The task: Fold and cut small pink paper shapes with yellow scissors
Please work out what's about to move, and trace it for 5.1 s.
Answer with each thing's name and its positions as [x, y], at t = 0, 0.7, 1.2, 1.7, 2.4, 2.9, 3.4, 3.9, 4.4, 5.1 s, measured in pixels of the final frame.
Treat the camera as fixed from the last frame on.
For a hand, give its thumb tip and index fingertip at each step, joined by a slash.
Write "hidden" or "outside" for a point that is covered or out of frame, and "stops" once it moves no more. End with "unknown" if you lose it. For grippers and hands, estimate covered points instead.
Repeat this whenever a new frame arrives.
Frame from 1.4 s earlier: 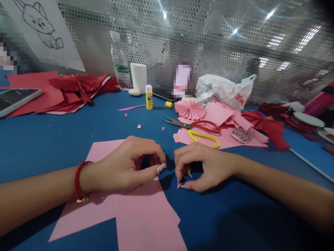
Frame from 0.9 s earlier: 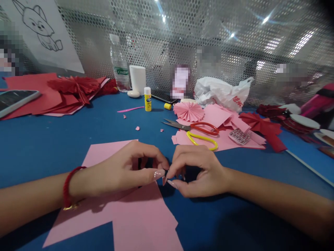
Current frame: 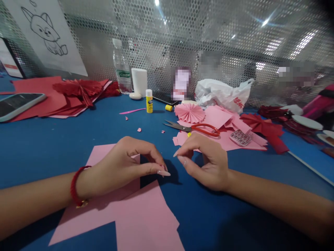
small pink paper square: [160, 207] [160, 207] [160, 207] [160, 207] [159, 217] [175, 200] [176, 163] [173, 160] [169, 158] [170, 155]
tiny pink paper cutout: [164, 172] [141, 121] [134, 128] [127, 133] stops
left hand: [166, 170]/[165, 173] [144, 116]/[139, 122] [147, 122]/[134, 130] [138, 115]/[136, 106] [140, 122]/[140, 110] [177, 152]/[175, 146] [177, 160]/[176, 152] [179, 166]/[168, 168] [173, 154]/[169, 162] [168, 155]/[167, 163]
right hand: [181, 157]/[179, 158] [182, 149]/[181, 150] [180, 148]/[179, 149] [159, 243]/[143, 178] [167, 247]/[159, 206] [171, 191]/[181, 192] [184, 176]/[188, 154] [175, 163]/[178, 160] [172, 168]/[172, 166] [174, 159]/[178, 160]

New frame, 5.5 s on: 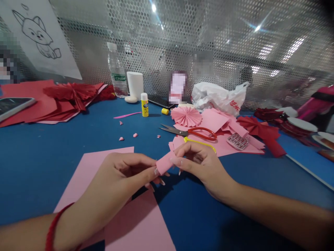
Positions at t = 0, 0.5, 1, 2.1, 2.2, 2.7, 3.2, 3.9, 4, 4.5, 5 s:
small pink paper square: [165, 164] [163, 173] [162, 173] [164, 179] [164, 178] [163, 176] [162, 175] [162, 178] [162, 178] [163, 182] [162, 187]
left hand: [164, 169]/[164, 177] [171, 191]/[164, 191] [176, 188]/[164, 190] [174, 198]/[165, 194] [175, 198]/[167, 194] [174, 182]/[167, 190] [174, 181]/[167, 187] [174, 187]/[166, 192] [174, 189]/[166, 191] [177, 193]/[164, 202] [179, 198]/[164, 213]
right hand: [171, 161]/[178, 165] [169, 173]/[178, 172] [168, 178]/[177, 171] [163, 169]/[176, 179] [164, 167]/[177, 180] [165, 168]/[175, 178] [165, 168]/[175, 178] [165, 170]/[174, 181] [165, 170]/[174, 181] [164, 171]/[176, 185] [161, 179]/[173, 189]

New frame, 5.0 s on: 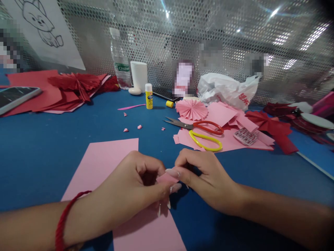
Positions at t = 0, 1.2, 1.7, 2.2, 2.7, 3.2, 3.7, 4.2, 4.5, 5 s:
small pink paper square: [167, 178] [167, 167] stops
left hand: [185, 189]/[170, 203] [179, 186]/[161, 197] [183, 189]/[163, 197] [184, 188]/[165, 195] [189, 191]/[166, 193] [188, 191]/[166, 193] [187, 193]/[166, 192] [184, 189]/[162, 193] [183, 188]/[165, 193] [181, 186]/[162, 193]
right hand: [166, 170]/[179, 181] [191, 143]/[194, 158] [173, 170]/[183, 179] [172, 170]/[181, 179] [173, 168]/[180, 177] stops

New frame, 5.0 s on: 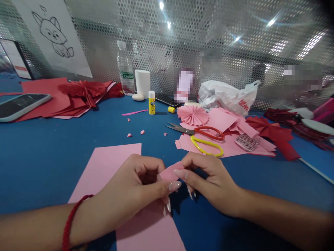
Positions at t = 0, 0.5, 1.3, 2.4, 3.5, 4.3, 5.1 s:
left hand: [184, 191]/[165, 197] [189, 197]/[168, 196] [189, 198]/[167, 197] [189, 196]/[167, 196] [189, 194]/[166, 197] [186, 186]/[166, 197] [190, 186]/[164, 196]

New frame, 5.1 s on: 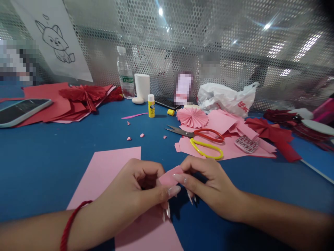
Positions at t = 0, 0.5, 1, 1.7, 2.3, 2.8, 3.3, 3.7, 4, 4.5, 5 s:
left hand: [189, 191]/[163, 201] [189, 198]/[166, 201] [191, 200]/[168, 202] [190, 201]/[166, 203] stops

